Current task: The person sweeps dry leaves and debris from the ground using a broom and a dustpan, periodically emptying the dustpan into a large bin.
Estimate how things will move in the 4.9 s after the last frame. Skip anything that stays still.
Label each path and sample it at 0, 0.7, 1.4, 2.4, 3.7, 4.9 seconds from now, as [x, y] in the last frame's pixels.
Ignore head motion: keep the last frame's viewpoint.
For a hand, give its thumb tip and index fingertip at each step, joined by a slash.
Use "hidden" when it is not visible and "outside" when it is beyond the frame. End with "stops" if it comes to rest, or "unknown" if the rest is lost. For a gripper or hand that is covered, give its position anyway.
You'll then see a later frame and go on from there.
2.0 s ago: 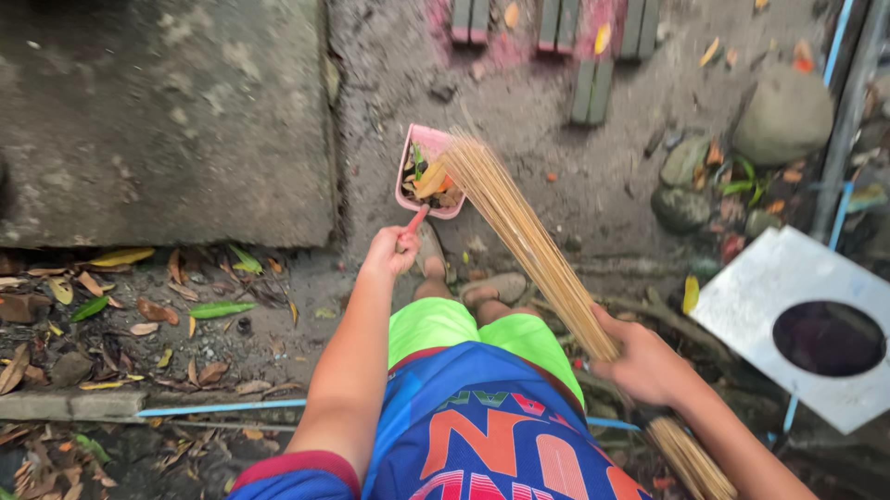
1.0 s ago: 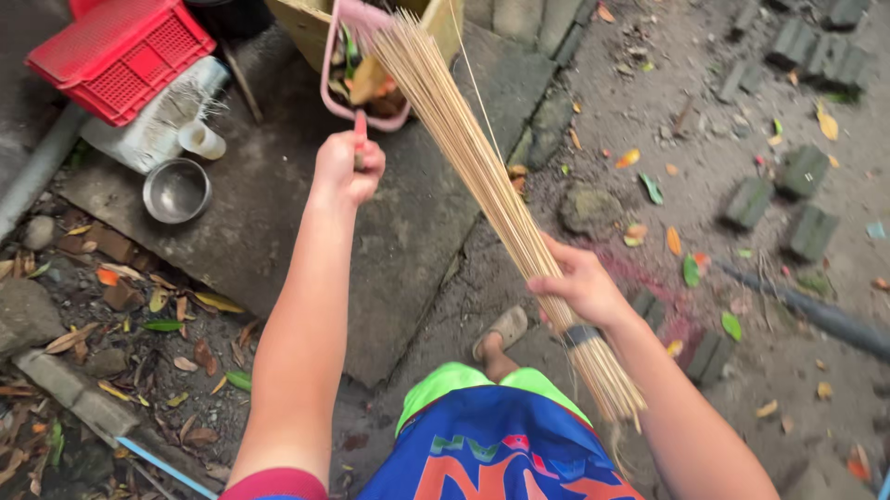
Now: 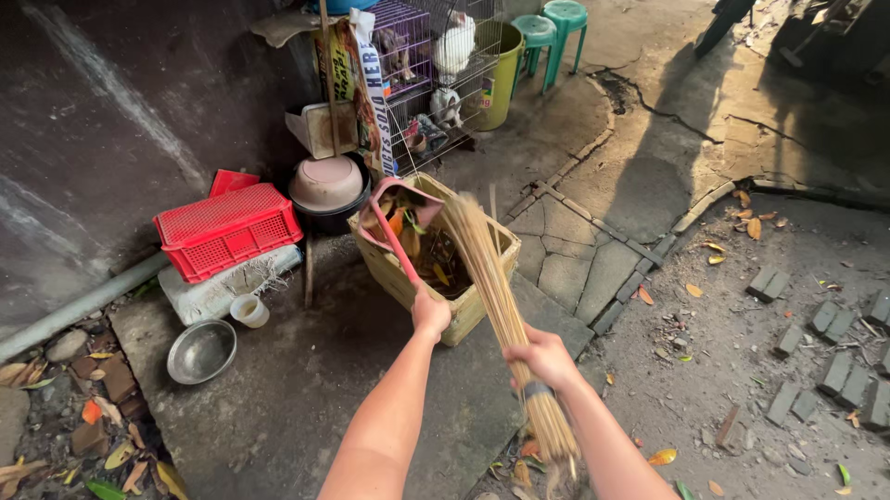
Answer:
pink dustpan: [398, 215] [440, 234] outside outside outside outside
stick broom: [506, 322] [619, 418] outside outside outside outside
left hand: [438, 305]/[414, 279] [462, 378]/[431, 352] outside outside outside outside
right hand: [508, 354]/[505, 325] [651, 468]/[632, 442] outside outside outside outside

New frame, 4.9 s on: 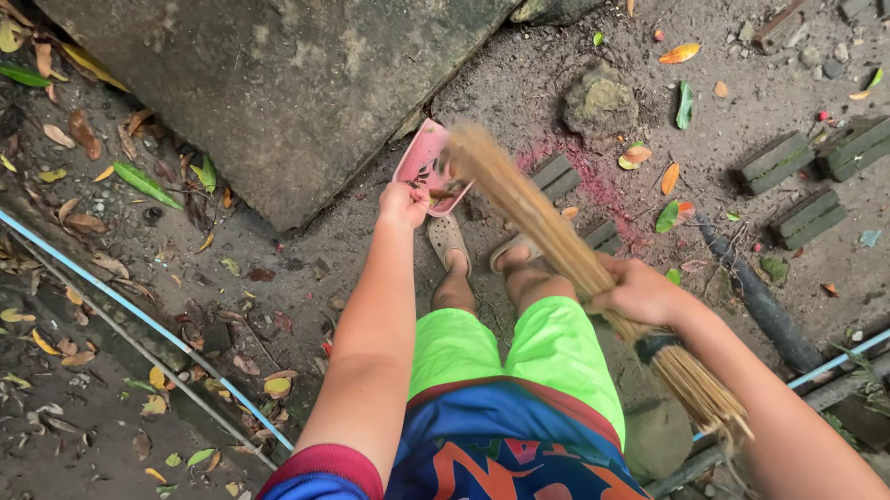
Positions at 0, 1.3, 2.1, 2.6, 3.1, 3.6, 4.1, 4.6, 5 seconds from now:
pink dustpan: [432, 168] [432, 194] [423, 199] [418, 198] [403, 206] [482, 164] [668, 110] outside outside
stick broom: [584, 271] [554, 219] [586, 256] [556, 325] [523, 296] [643, 310] [703, 334] [750, 204] [795, 57]
pile of dry leaves and debris: [434, 182] [434, 202] [422, 207] [414, 205] [405, 214] [475, 172] [656, 112] outside outside
left hand: [412, 191]/[408, 178] [398, 225]/[392, 219] [397, 238]/[391, 230] [408, 220]/[405, 213] [379, 222]/[380, 215] [437, 220]/[433, 219] [583, 106]/[585, 103] outside outside
right hand: [589, 308]/[576, 261] [569, 245]/[555, 220] [594, 288]/[584, 257] [558, 357]/[552, 323] [523, 322]/[521, 300] [633, 359]/[635, 319] [686, 358]/[681, 341] [722, 217]/[723, 210] [780, 50]/[762, 62]

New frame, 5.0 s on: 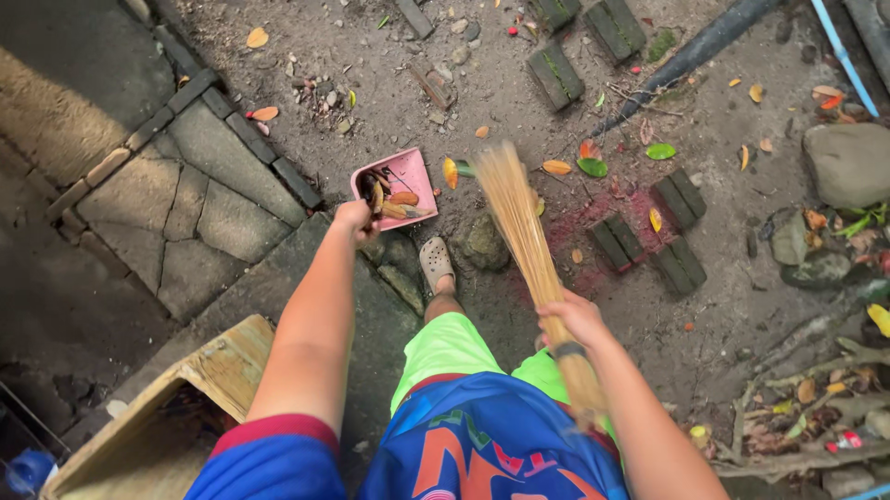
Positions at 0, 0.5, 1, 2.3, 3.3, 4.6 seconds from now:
pink dustpan: [395, 190] [402, 181] [400, 177] [509, 155] [519, 117] [562, 140]
stick broom: [540, 278] [510, 279] [507, 275] [608, 335] [616, 234] [681, 267]
pile of dry leaves and debris: [389, 197] [401, 196] [397, 181] [502, 152] [508, 113] [557, 133]
left hand: [371, 206]/[376, 206] [393, 170]/[400, 172] [375, 182]/[381, 175] [479, 138]/[483, 130] [485, 106]/[485, 115] [502, 159]/[506, 157]
right hand: [541, 310]/[538, 296] [508, 313]/[503, 287] [505, 310]/[501, 278] [603, 365]/[597, 352] [586, 255]/[597, 243] [672, 298]/[682, 267]

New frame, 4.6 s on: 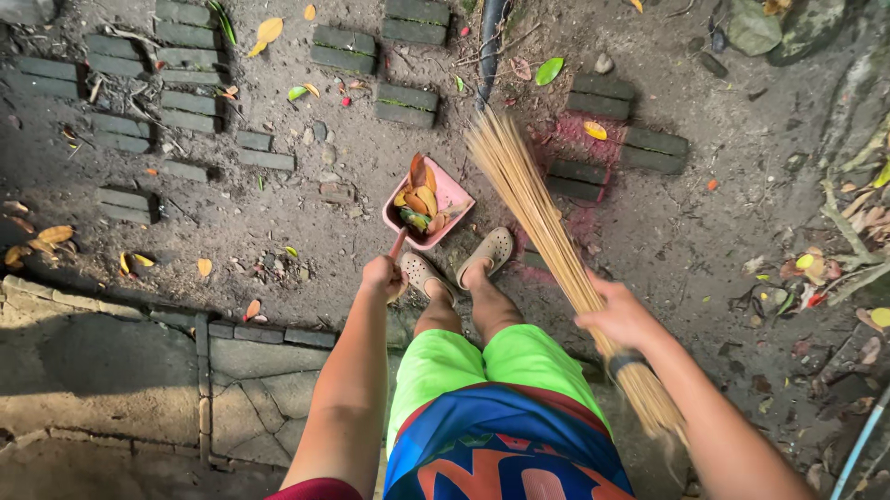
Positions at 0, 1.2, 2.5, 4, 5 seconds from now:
pink dustpan: [427, 204] [451, 169] [439, 182] [439, 190] [473, 178]
stick broom: [573, 278] [627, 240] [638, 194] [554, 255] [632, 276]
pile of dry leaves and debris: [419, 203] [445, 182] [434, 193] [432, 194] [467, 180]
left hand: [394, 262]/[396, 259] [423, 225]/[431, 200] [422, 239]/[422, 242] [418, 237]/[421, 217] [444, 222]/[451, 206]
right hand: [577, 322]/[579, 269] [639, 280]/[634, 221] [638, 218]/[613, 158] [551, 294]/[560, 241] [620, 312]/[621, 283]

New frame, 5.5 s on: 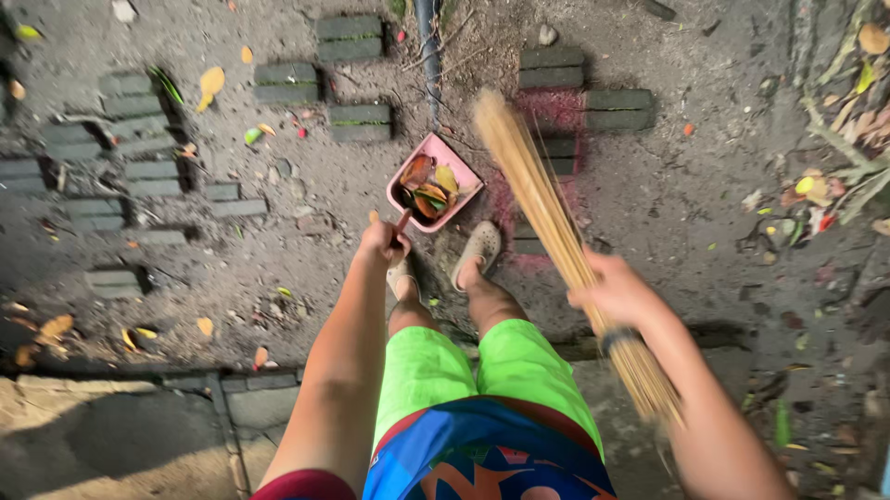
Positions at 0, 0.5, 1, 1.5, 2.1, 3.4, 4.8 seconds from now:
pink dustpan: [434, 185] [420, 197] [429, 210] [407, 212] [335, 310] [279, 392] [254, 404]
stick broom: [573, 261] [541, 379] [519, 404] [530, 336] [432, 269] [218, 322] [97, 406]
pile of dry leaves and debris: [428, 189] [415, 201] [425, 204] [403, 214] [335, 315] [284, 394] [259, 403]
left hand: [397, 230]/[393, 219] [383, 248]/[392, 223] [438, 230]/[442, 224] [343, 279]/[337, 284] [337, 373]/[342, 363] [309, 400]/[312, 404] [298, 414]/[296, 412]
right hand: [577, 301]/[575, 256] [533, 415]/[544, 367] [505, 430]/[517, 384] [532, 391]/[541, 332] [454, 305]/[437, 251] [220, 322]/[216, 313] [67, 396]/[85, 390]

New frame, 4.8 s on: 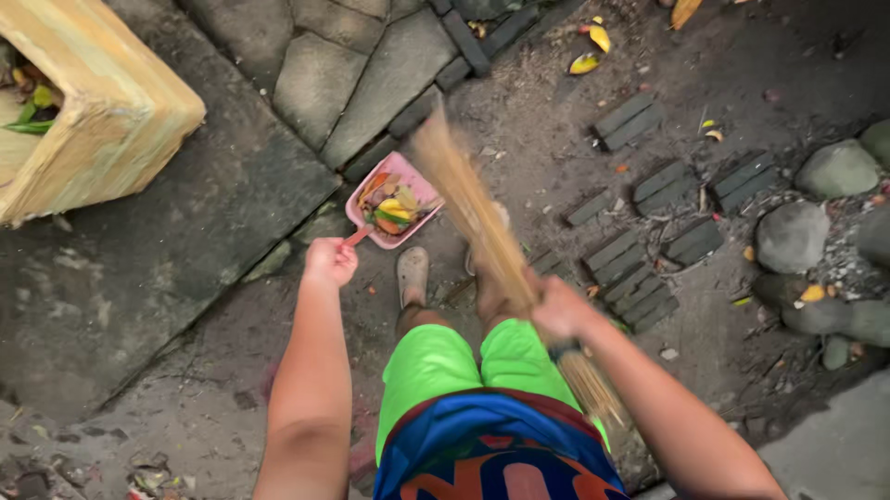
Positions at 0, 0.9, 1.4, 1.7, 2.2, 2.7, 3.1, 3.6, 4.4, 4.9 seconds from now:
pink dustpan: [394, 201] [378, 225] [349, 286] [358, 287] [351, 306] [349, 333] [347, 350] [342, 351] [358, 361] [367, 361]
stick broom: [512, 271] [547, 302] [466, 373] [448, 343] [462, 310] [436, 337] [452, 378] [428, 422] [421, 385] [402, 381]
pile of dry leaves and debris: [389, 207] [374, 228] [350, 287] [356, 291] [350, 309] [346, 337] [345, 354] [344, 353] [359, 365] [369, 365]
left hand: [342, 239]/[346, 238] [350, 278]/[348, 270] [345, 309]/[345, 306] [351, 339]/[350, 337] [345, 380]/[348, 380] [343, 396]/[345, 396] [340, 408]/[342, 407] [338, 390]/[340, 383] [374, 383]/[375, 384] [397, 389]/[388, 381]
right hand: [532, 315]/[532, 275] [550, 341]/[556, 295] [483, 412]/[476, 357] [449, 377]/[453, 329] [473, 345]/[472, 303] [464, 361]/[458, 346] [468, 396]/[455, 380] [454, 456]/[442, 410] [456, 405]/[416, 366] [445, 402]/[398, 361]

